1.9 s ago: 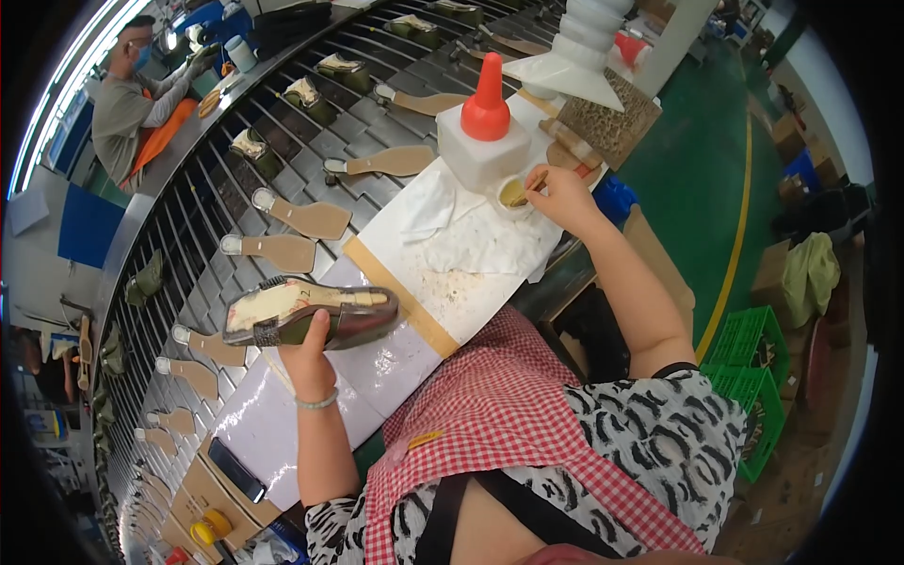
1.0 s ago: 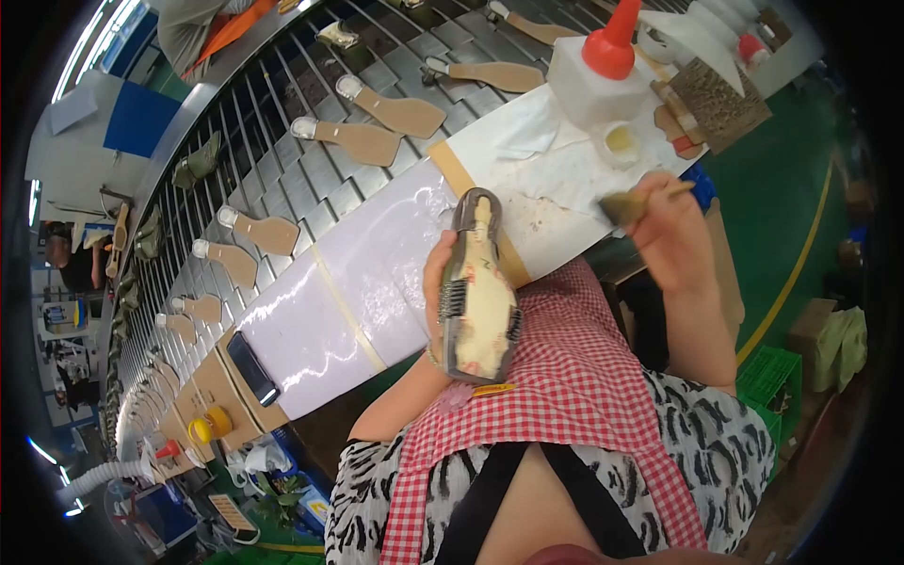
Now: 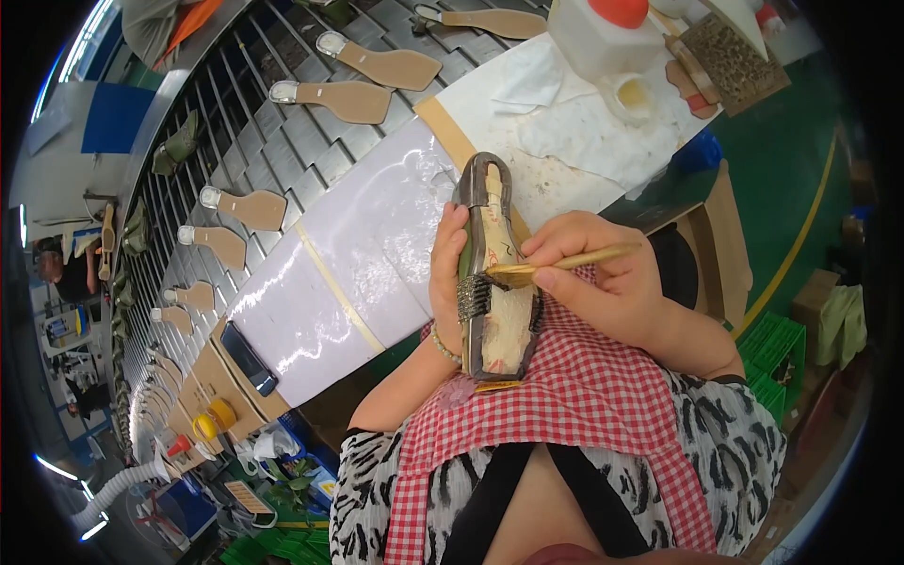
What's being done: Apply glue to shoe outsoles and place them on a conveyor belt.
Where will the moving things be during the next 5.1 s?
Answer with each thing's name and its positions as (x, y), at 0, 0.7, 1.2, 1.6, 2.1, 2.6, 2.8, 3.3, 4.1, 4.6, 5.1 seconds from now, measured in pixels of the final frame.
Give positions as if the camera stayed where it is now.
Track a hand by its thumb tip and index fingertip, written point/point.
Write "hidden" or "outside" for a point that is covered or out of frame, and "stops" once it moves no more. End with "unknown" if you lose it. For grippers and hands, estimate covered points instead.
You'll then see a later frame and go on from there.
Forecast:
wooden glue brush: (558, 264) (557, 284) (559, 272) (554, 288) (552, 270) (589, 239) (589, 195) (533, 249) (552, 253) (558, 246) (547, 275)
metallic shoe on green last: (496, 268) (493, 270) (494, 271) (494, 269) (490, 273) (402, 232) (403, 241) (474, 263) (485, 282) stops
left hand: (505, 267)/(460, 228) (512, 272)/(457, 235) (521, 275)/(460, 237) (520, 276)/(458, 234) (517, 276)/(454, 237) (421, 260)/(411, 203) (362, 235)/(408, 189) (487, 304)/(489, 246) (491, 325)/(499, 256) stops
right hand: (544, 275)/(539, 259) (542, 293)/(538, 282) (545, 286)/(539, 275) (541, 310)/(536, 300) (539, 295)/(533, 281) (583, 254)/(570, 234) (598, 187)/(582, 177) (518, 253)/(521, 234) (533, 266)/(529, 251) (536, 260)/(533, 246) (534, 281)/(530, 263)

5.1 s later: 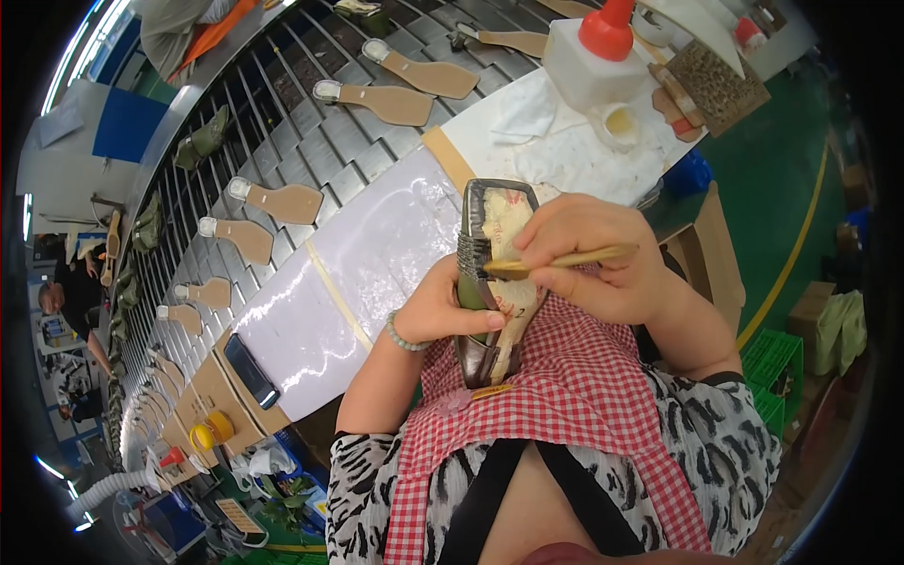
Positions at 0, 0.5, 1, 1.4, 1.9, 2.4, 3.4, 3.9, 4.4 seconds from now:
wooden glue brush: (555, 261) (534, 196) (590, 214) (580, 234) (532, 167) (509, 152) (534, 168) (685, 144) (644, 159)
metallic shoe on green last: (499, 281) (490, 279) (427, 245) (241, 100) (289, 48) (302, 53) stops
metallic shoe on green last: (202, 138) (202, 138) (202, 138) (202, 138) (202, 138) (202, 138) (275, 148) (375, 281) (350, 307)
left hand: (501, 320)/(510, 264) (493, 303)/(499, 260) (394, 241)/(425, 211) (226, 102)/(219, 92) (285, 48)/(272, 45) (199, 126)/(224, 118) (206, 162)/(216, 155) (403, 257)/(361, 190) (342, 301)/(345, 270)
right hand: (544, 268)/(541, 251) (503, 260)/(493, 198) (565, 248)/(551, 199) (573, 245)/(554, 218) (526, 178)/(532, 163) (505, 160)/(506, 146) (540, 168)/(532, 161) (684, 150)/(686, 142) (646, 158)/(650, 152)

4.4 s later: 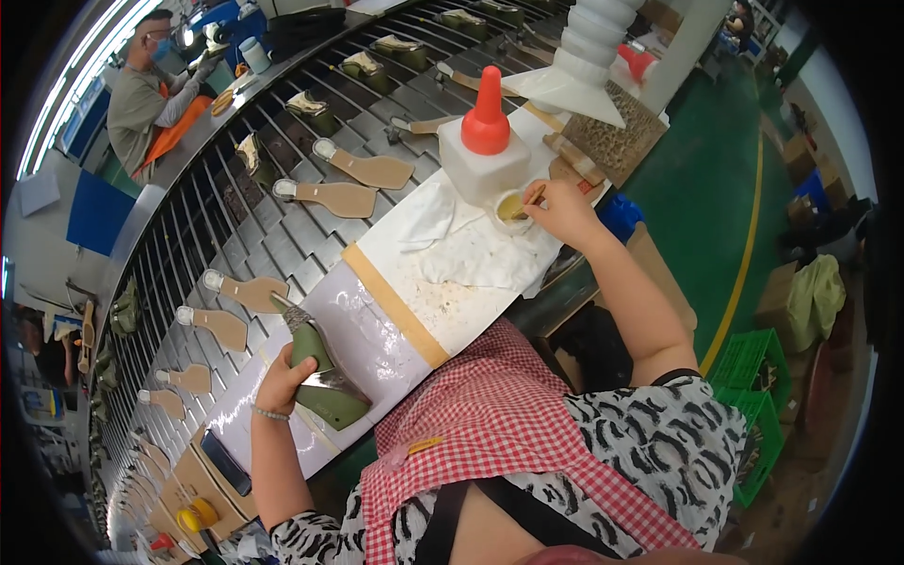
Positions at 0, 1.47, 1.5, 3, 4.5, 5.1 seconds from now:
wooden glue brush: (528, 208) (460, 392) (460, 394) (447, 423) (428, 399) (441, 399)
metallic shoe on green last: (319, 367) (413, 385) (413, 386) (407, 394) (386, 393) (392, 395)
left hand: (312, 360)/(311, 340) (427, 381)/(391, 366) (425, 381)/(391, 366) (418, 385)/(388, 375) (408, 429)/(416, 368) (413, 430)/(423, 368)
right hand: (529, 207)/(532, 201) (461, 397)/(452, 390) (458, 402)/(449, 395) (443, 432)/(438, 427) (417, 406)/(413, 394) (432, 407)/(426, 400)

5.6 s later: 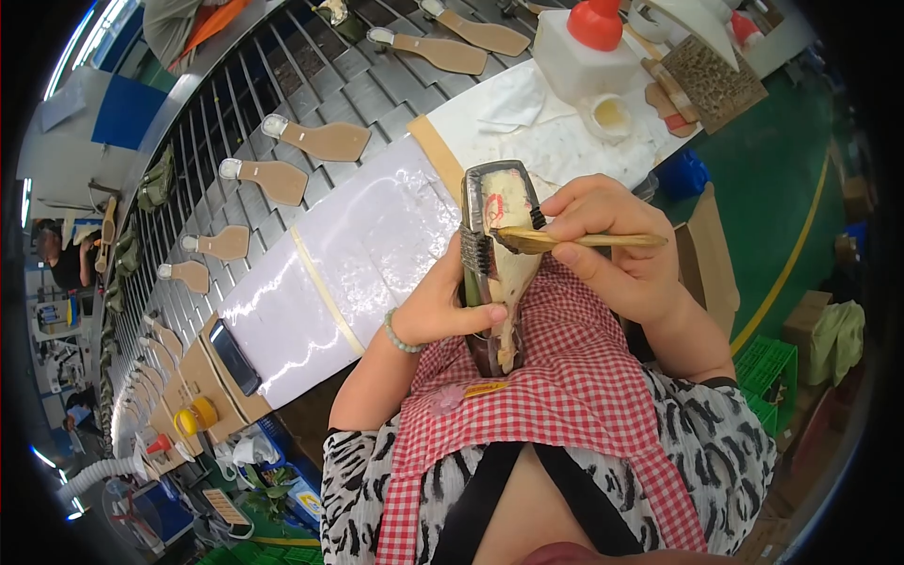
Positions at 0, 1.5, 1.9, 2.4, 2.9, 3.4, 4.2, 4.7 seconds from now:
wooden glue brush: (576, 240) (576, 242) (566, 260) (571, 262) (595, 213) (541, 214) (553, 190) (539, 210)
metallic shoe on green last: (497, 266) (501, 269) (500, 273) (502, 274) (510, 272) (503, 278) (461, 258) (435, 258)
left hand: (502, 313)/(493, 226) (509, 305)/(459, 209) (508, 310)/(457, 213) (509, 314)/(460, 214) (517, 315)/(466, 210) (517, 323)/(471, 213) (482, 275)/(439, 184) (443, 255)/(421, 198)
right hand: (560, 252)/(560, 234) (558, 252)/(557, 235) (548, 267)/(551, 253) (558, 269)/(558, 256) (573, 241)/(555, 214) (528, 235)/(510, 222) (542, 222)/(517, 207) (533, 215)/(516, 189)

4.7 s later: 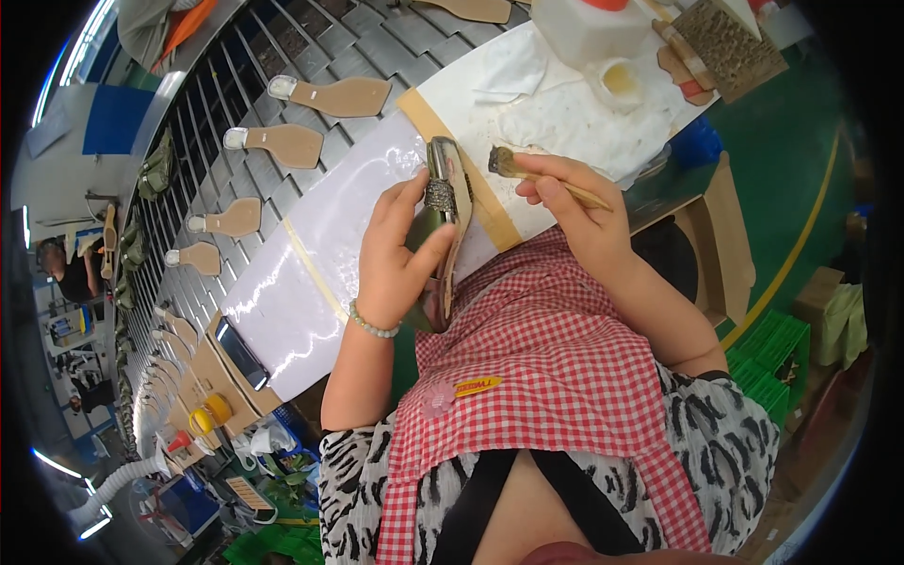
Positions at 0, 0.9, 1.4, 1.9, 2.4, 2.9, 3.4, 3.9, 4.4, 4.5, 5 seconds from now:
wooden glue brush: (548, 179) (506, 166) (513, 161) (527, 174) (515, 195) (499, 208) (493, 215) (495, 218) (563, 209) (573, 196) (520, 185)
metallic shoe on green last: (441, 233) (442, 237) (441, 237) (445, 232) (439, 236) (434, 238) (430, 243) (428, 244) (420, 239) (423, 237) (463, 261)
left hand: (449, 230)/(423, 171) (435, 178)/(431, 175) (438, 180)/(438, 178) (459, 227)/(430, 180) (458, 232)/(434, 188) (448, 233)/(428, 192) (453, 242)/(420, 196) (456, 245)/(407, 197) (438, 263)/(403, 220) (440, 266)/(406, 218) (484, 311)/(460, 233)
right hand: (541, 184)/(522, 159) (504, 166)/(493, 160) (512, 162)/(502, 153) (527, 176)/(516, 166) (513, 205)/(507, 190) (500, 219)/(494, 202) (495, 226)/(488, 209) (499, 226)/(493, 211) (562, 220)/(555, 201) (564, 216)/(553, 193) (506, 221)/(476, 194)

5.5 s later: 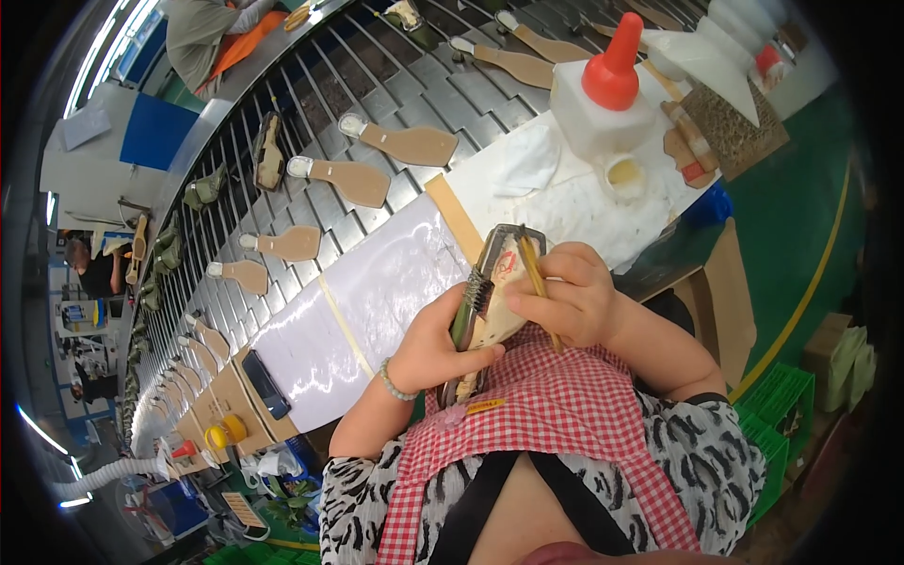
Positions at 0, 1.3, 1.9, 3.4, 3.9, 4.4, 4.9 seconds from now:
wooden glue brush: (538, 285) (504, 185) (527, 304) (472, 223) (620, 190) (615, 185) (627, 184)
metallic shoe on green last: (487, 309) (347, 66) stops
metallic shoe on green last: (268, 153) (268, 153) (268, 153) (242, 154) (333, 306) (351, 312) (339, 285)
left hand: (499, 351)/(488, 296) (344, 76)/(339, 73) (450, 322)/(465, 304) (218, 164)/(215, 157) (265, 253)/(289, 256) (351, 302)/(353, 283) (371, 283)/(346, 261)
right hand: (532, 311)/(517, 298) (491, 227)/(490, 214) (489, 342)/(499, 336) (480, 224)/(479, 213) (618, 196)/(619, 190) (619, 184)/(621, 176) (630, 184)/(630, 178)

